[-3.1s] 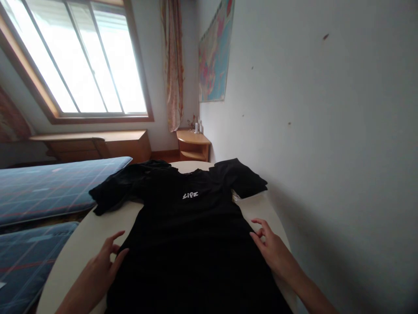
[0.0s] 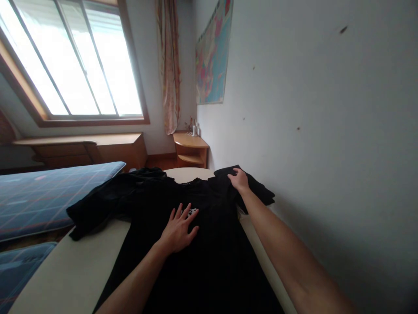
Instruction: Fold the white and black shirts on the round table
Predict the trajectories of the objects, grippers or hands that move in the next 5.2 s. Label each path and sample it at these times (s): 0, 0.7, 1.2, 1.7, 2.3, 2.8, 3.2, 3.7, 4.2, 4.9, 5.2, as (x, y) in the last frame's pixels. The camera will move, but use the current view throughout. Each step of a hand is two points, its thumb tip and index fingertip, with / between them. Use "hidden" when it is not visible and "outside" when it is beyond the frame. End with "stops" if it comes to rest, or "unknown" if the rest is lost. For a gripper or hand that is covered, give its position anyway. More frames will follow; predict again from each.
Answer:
black T-shirt with LIFE print: (188, 242) (189, 238) (190, 233) (189, 235) (188, 235) (188, 236) (187, 238) (187, 235) stops
right hand: (231, 174)/(235, 169) (234, 178)/(244, 170) (231, 180)/(229, 170) (214, 197)/(210, 193) (227, 209)/(230, 208) (236, 210)/(235, 211) (238, 208)/(234, 210) (234, 207)/(228, 209) (236, 206)/(233, 209) (235, 205)/(233, 207) (232, 206)/(231, 207)

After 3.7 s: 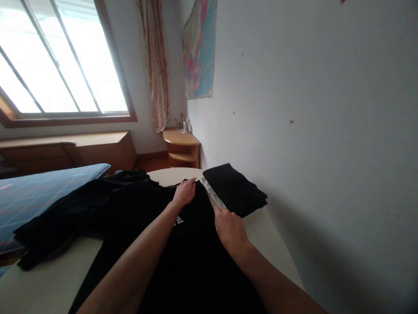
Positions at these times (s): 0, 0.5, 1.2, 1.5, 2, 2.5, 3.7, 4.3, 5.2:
left hand: (195, 184)/(198, 180) (199, 179)/(205, 173) (204, 179)/(203, 175) (204, 182)/(205, 176) (203, 178)/(203, 177) (206, 181)/(200, 176) (180, 191)/(179, 183) (188, 181)/(185, 180) (193, 173)/(192, 171)
right hand: (222, 213)/(217, 216) (225, 212)/(222, 214) (223, 211)/(222, 213) (220, 212)/(219, 213) (224, 211)/(219, 209) (216, 210)/(212, 203) (203, 227)/(200, 222) (204, 218)/(198, 217) (220, 208)/(213, 206)

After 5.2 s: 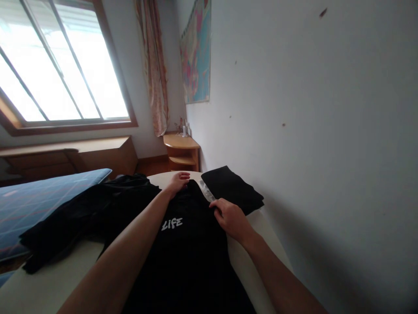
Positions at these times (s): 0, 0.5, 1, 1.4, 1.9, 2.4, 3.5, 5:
black T-shirt with LIFE print: (170, 249) (170, 250) (170, 250) (170, 249) (170, 249) (170, 248) (169, 250) (167, 259)
right hand: (217, 210)/(209, 209) (216, 212)/(210, 210) (218, 214)/(211, 215) (220, 219)/(214, 222) (214, 213)/(214, 212) (215, 208)/(214, 206) (207, 215)/(202, 209) (192, 235)/(188, 226)

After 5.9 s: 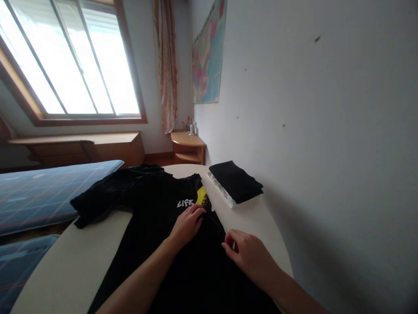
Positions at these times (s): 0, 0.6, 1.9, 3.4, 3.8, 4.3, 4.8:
black T-shirt with LIFE print: (178, 239) (177, 238) (173, 239) (173, 223) stops
left hand: (201, 218)/(208, 213) (195, 212)/(202, 214) (192, 210)/(195, 210) (189, 208)/(192, 203) stops
right hand: (226, 244)/(226, 246) (227, 262)/(214, 247) (207, 288)/(200, 283) (195, 175)/(194, 175) (197, 177)/(193, 171) (194, 172)/(192, 171) (200, 177)/(200, 172)

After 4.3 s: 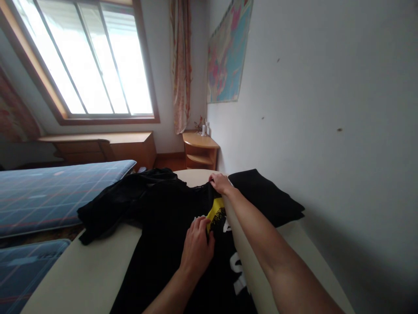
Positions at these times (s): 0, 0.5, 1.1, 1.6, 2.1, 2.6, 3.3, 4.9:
black T-shirt with LIFE print: (187, 246) (188, 247) (188, 247) (187, 236) (190, 241) (189, 272) (189, 289) (187, 289)
left hand: (208, 233)/(211, 223) (209, 235)/(210, 223) (159, 187)/(161, 185) (162, 172)/(165, 168) (186, 193)/(189, 187) outside outside outside
right hand: (211, 182)/(209, 180) (219, 188)/(218, 182) (218, 198)/(214, 192) (218, 188)/(215, 179) (213, 198)/(213, 187) (243, 265)/(236, 248) outside outside

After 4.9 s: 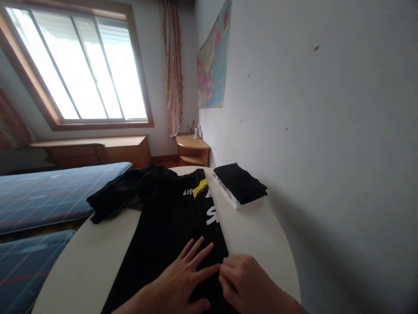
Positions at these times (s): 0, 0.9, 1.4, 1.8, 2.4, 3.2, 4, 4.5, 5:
black T-shirt with LIFE print: (178, 235) (190, 239) (190, 236) (192, 235) (190, 233) stops
left hand: (204, 309)/(223, 268) (250, 312)/(260, 301) (233, 295)/(244, 279) (230, 297)/(232, 251) (147, 203)/(143, 197) (136, 205)/(136, 194) (162, 212)/(171, 198) (147, 217)/(152, 213) (147, 223)/(154, 217)
right hand: (222, 278)/(225, 284) (223, 218)/(222, 214) (196, 200)/(201, 192) (198, 200)/(203, 192) (185, 201)/(189, 194) (163, 221)/(164, 209) (167, 180)/(165, 188) (166, 189)/(166, 190) (165, 178)/(165, 181)

